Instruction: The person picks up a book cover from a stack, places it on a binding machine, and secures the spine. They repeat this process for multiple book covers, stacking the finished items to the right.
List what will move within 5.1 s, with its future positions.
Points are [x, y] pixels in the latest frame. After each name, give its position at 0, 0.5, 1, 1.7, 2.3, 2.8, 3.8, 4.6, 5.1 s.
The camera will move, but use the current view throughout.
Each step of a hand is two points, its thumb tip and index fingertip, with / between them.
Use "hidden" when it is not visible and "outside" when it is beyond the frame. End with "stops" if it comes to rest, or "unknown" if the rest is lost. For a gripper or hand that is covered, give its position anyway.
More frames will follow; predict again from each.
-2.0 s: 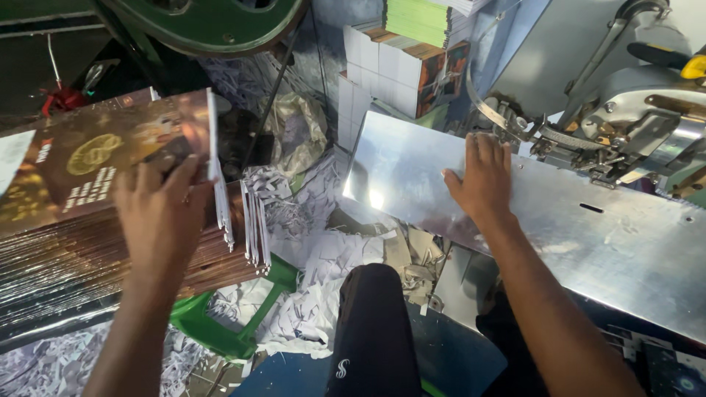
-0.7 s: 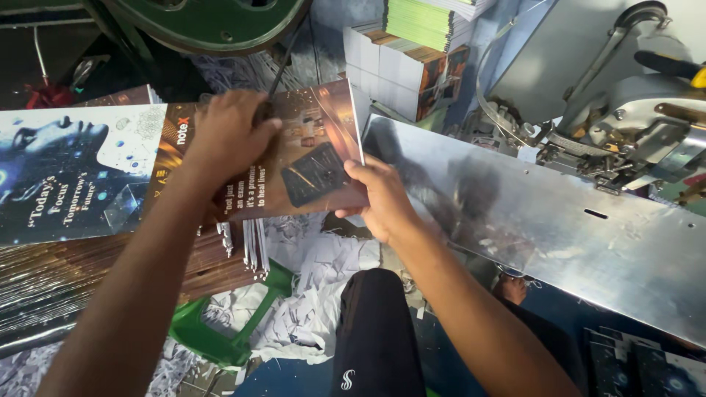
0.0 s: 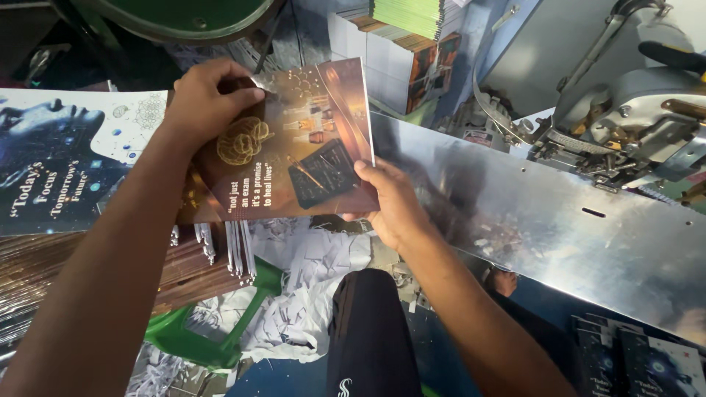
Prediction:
long glossy blue and brown covered booklet: [168, 158] [173, 159] [228, 159] [261, 167] [272, 160] [283, 140] [280, 141] [278, 93] [323, 133]
left hand: [257, 96]/[246, 80] [267, 102]/[255, 86] [249, 100]/[221, 95] [146, 83]/[96, 75] [99, 89]/[82, 78] [62, 109]/[66, 125] [105, 81]/[105, 79] [150, 32]/[150, 21] [183, 34]/[188, 19]
right hand: [361, 162]/[348, 156] [352, 190]/[339, 189] [417, 198]/[405, 194] [443, 211]/[430, 211] [448, 211]/[439, 214] [453, 206]/[446, 209] [491, 219]/[475, 211] [465, 191]/[463, 209] [487, 168]/[474, 161]

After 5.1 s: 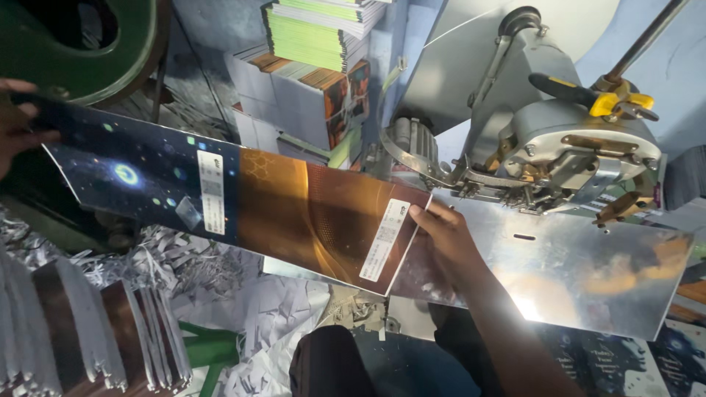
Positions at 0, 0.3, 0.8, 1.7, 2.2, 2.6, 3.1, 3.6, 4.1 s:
long glossy blue and brown covered booklet: [240, 198] [259, 211] [305, 226] [371, 235] [377, 234] [380, 237] [391, 240] [421, 246] [440, 248]
left hand: [49, 109]/[53, 91] [83, 127]/[83, 118] [156, 158]/[159, 142] [230, 165]/[233, 147] [235, 163]/[239, 147] [236, 164]/[240, 147] [248, 167]/[249, 148] [279, 174]/[277, 154] [295, 176]/[291, 154]
right hand: [415, 212]/[403, 204] [424, 213]/[420, 219] [467, 222]/[464, 232] [533, 231]/[550, 240] [539, 238]/[557, 205] [542, 243]/[559, 209] [555, 244]/[572, 208] [585, 249]/[603, 215] [606, 251]/[622, 217]

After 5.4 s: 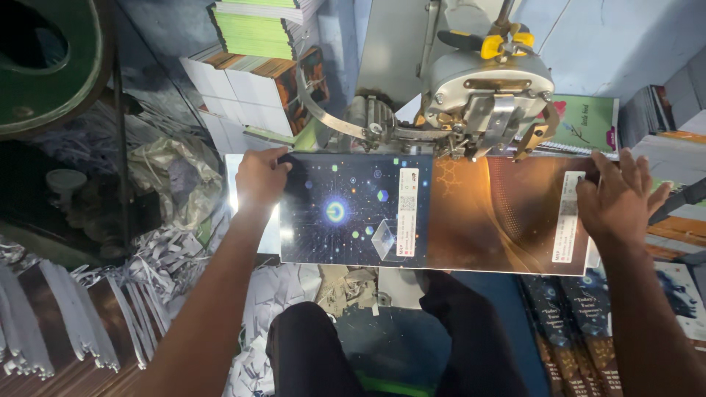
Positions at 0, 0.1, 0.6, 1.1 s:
long glossy blue and brown covered booklet: [430, 212] [431, 212] [470, 213] [483, 212]
left hand: [290, 167]/[284, 146] [289, 166]/[275, 142] [321, 177]/[323, 160] [334, 179]/[336, 163]
right hand: [587, 186]/[597, 159] [583, 180]/[596, 159] [499, 184]/[516, 150] [511, 183]/[531, 153]

